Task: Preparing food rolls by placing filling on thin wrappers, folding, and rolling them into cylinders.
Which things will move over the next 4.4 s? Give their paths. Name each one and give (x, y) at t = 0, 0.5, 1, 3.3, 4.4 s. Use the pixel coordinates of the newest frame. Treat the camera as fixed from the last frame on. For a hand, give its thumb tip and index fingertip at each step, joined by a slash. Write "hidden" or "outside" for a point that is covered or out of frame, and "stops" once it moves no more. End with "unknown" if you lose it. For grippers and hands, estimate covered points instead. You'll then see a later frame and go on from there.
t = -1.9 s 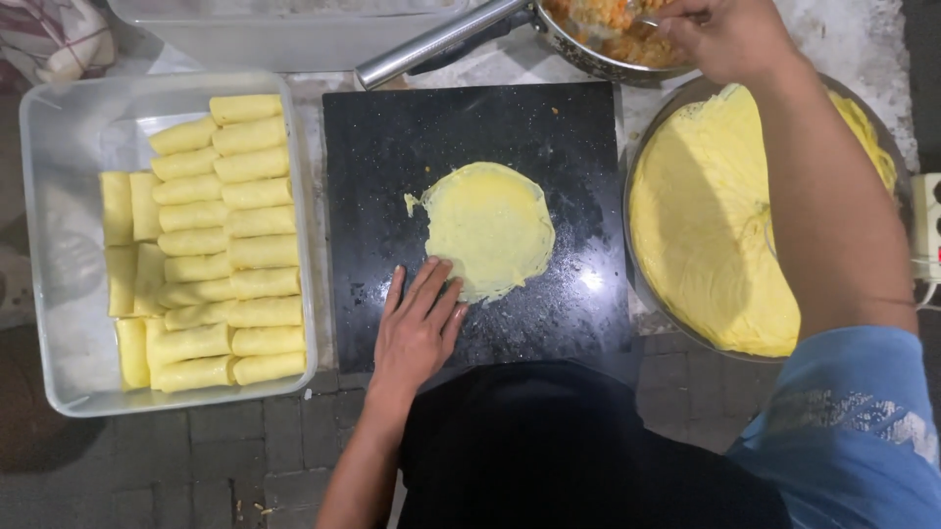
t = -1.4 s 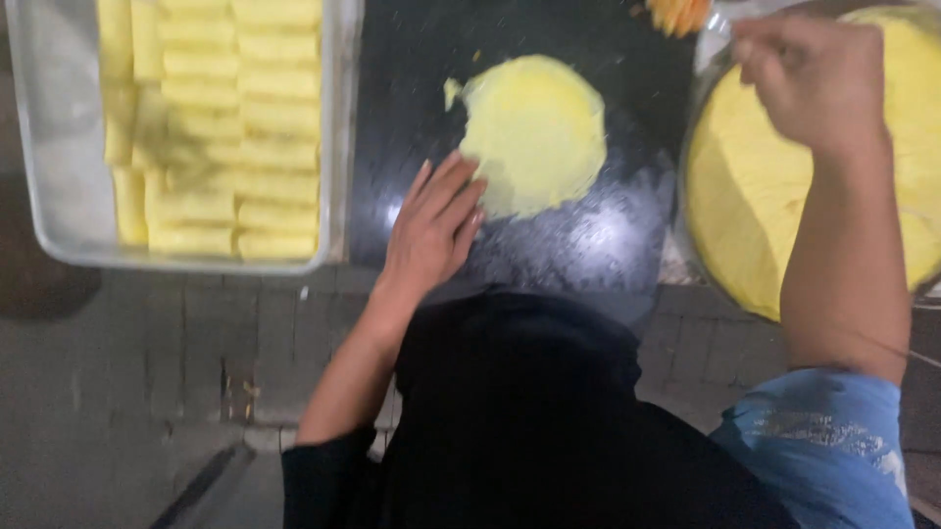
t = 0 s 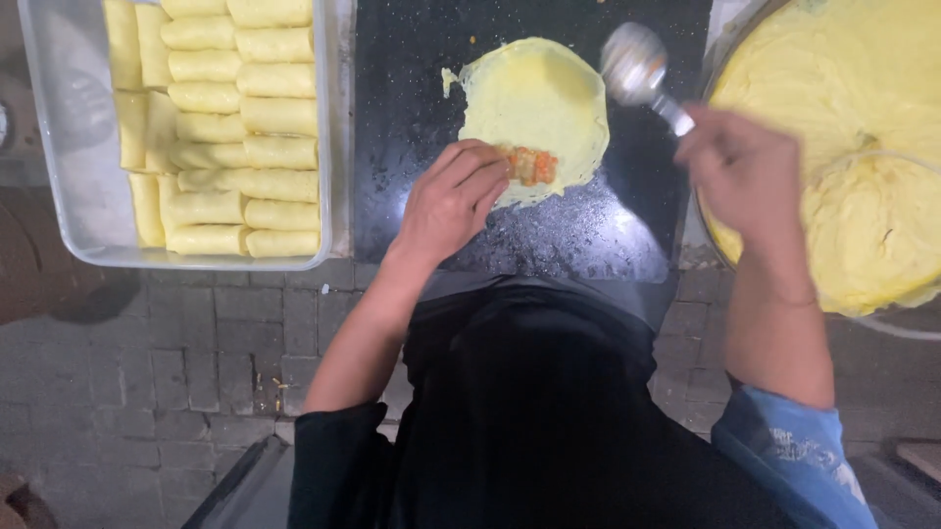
left hand: (508, 179)/(508, 170) (493, 169)/(497, 155) (533, 182)/(535, 148) (500, 195)/(495, 185) (517, 185)/(504, 175)
right hand: (701, 145)/(683, 153) (731, 5)/outside (546, 192)/(548, 151) unknown

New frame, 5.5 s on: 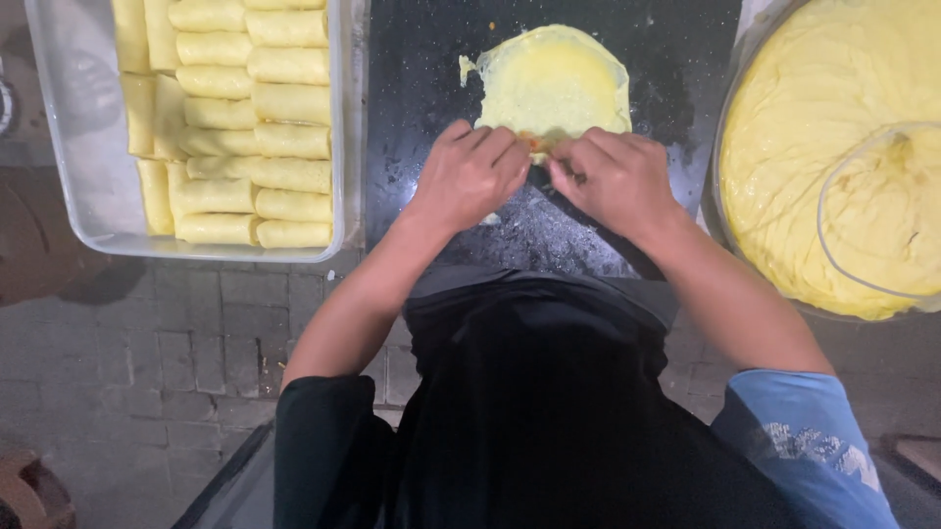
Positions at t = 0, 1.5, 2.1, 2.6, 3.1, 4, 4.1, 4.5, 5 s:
left hand: (528, 152)/(520, 153) (491, 133)/(482, 138) (530, 157)/(527, 150) (533, 155)/(548, 142) (521, 154)/(556, 154) (524, 155)/(556, 152) (531, 163)/(559, 151) (538, 145)/(566, 133) (541, 109)/(531, 60)
right hand: (555, 156)/(563, 157) (607, 156)/(607, 153) (553, 166)/(556, 148) (555, 158)/(542, 113) (570, 96)/(557, 32) (603, 107)/(588, 102) (577, 154)/(567, 115) (559, 152)/(554, 91) (576, 127)/(600, 76)

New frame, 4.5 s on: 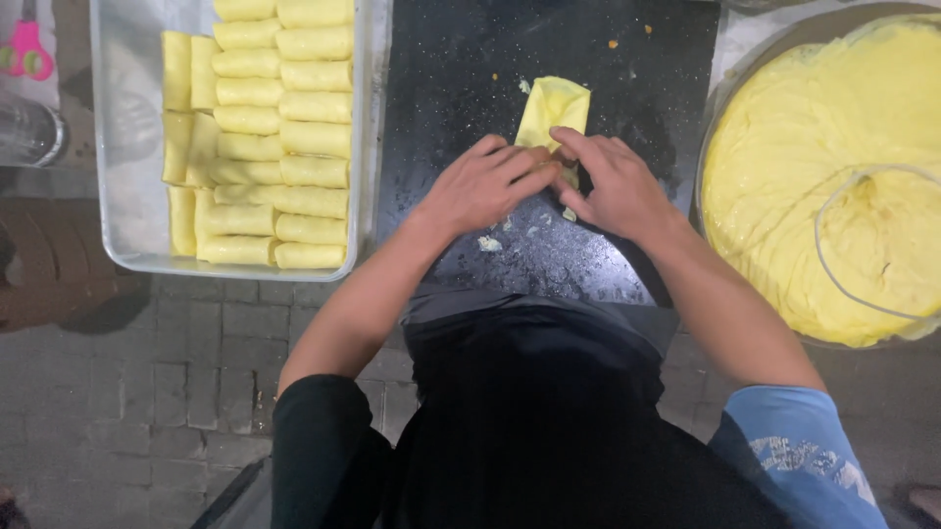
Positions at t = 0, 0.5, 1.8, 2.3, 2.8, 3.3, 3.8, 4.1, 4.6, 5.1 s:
thin yellow wrapper: (554, 123) (552, 124) (547, 138) (542, 153) (549, 142) (552, 140) (552, 134) (550, 127) stops
left hand: (535, 178)/(560, 168) (538, 147)/(529, 105) (524, 191)/(543, 185) (522, 193)/(543, 183) (528, 187)/(538, 174) (534, 165)/(548, 148) (540, 161)/(542, 134) (539, 178)/(523, 144) (541, 153)/(537, 143) (544, 165)/(547, 123)
right hand: (555, 186)/(549, 132) (569, 163)/(589, 120) (558, 146)/(525, 113) (532, 120)/(527, 74) (543, 122)/(544, 115) (558, 142)/(552, 115) (552, 201)/(565, 164) (562, 170)/(562, 151) (545, 174)/(555, 139) (556, 136)/(557, 128)

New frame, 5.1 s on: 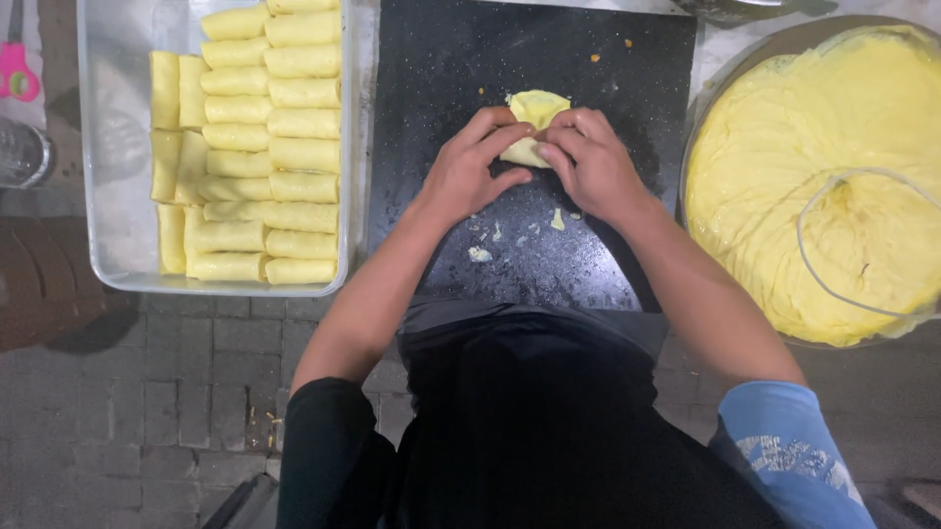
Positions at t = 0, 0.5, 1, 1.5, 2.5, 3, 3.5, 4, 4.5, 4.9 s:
thin yellow wrapper: (535, 129) (536, 122) (540, 108) (541, 105) (542, 109) (548, 153) (507, 178) (522, 185) (217, 178) (231, 186)
left hand: (531, 174)/(531, 133) (529, 135)/(525, 122) (532, 117)/(529, 91) (529, 105)/(523, 79) (529, 119)/(529, 91) (536, 163)/(540, 146) (497, 219)/(506, 170) (524, 216)/(521, 203) (229, 208)/(207, 163) (215, 210)/(235, 174)
right hand: (540, 145)/(542, 137) (535, 156)/(541, 131) (558, 92)/(553, 84) (546, 116)/(552, 84) (538, 126)/(536, 77) (556, 135)/(565, 87) (523, 186)/(522, 141) (545, 154)/(543, 124) (541, 152)/(532, 146) (537, 152)/(530, 144)

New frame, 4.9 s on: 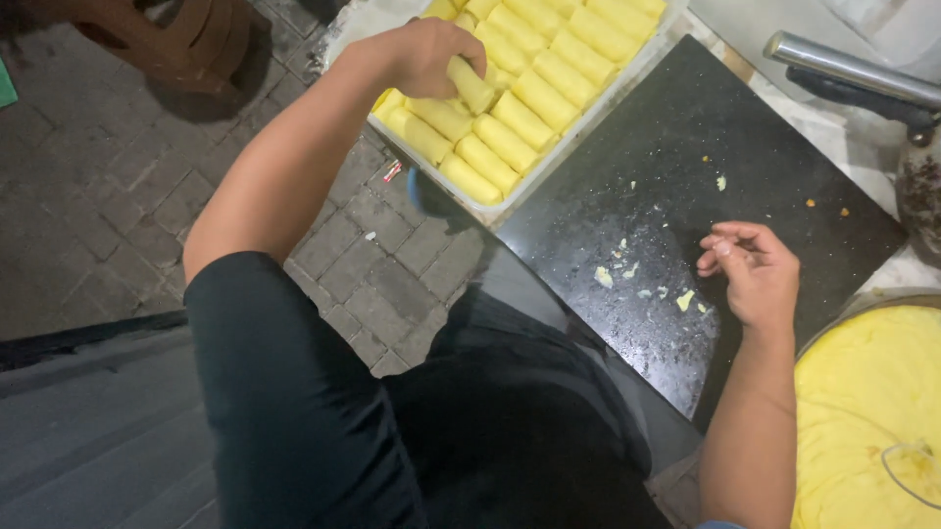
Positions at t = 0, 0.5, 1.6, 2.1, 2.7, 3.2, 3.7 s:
thin yellow wrapper: hidden hidden outside outside outside outside (912, 388)
left hand: (444, 91)/(478, 77) (478, 105)/(440, 118) (940, 413)/outside outside outside outside outside
right hand: (718, 242)/(716, 232) (730, 250)/(735, 241) outside outside outside outside outside

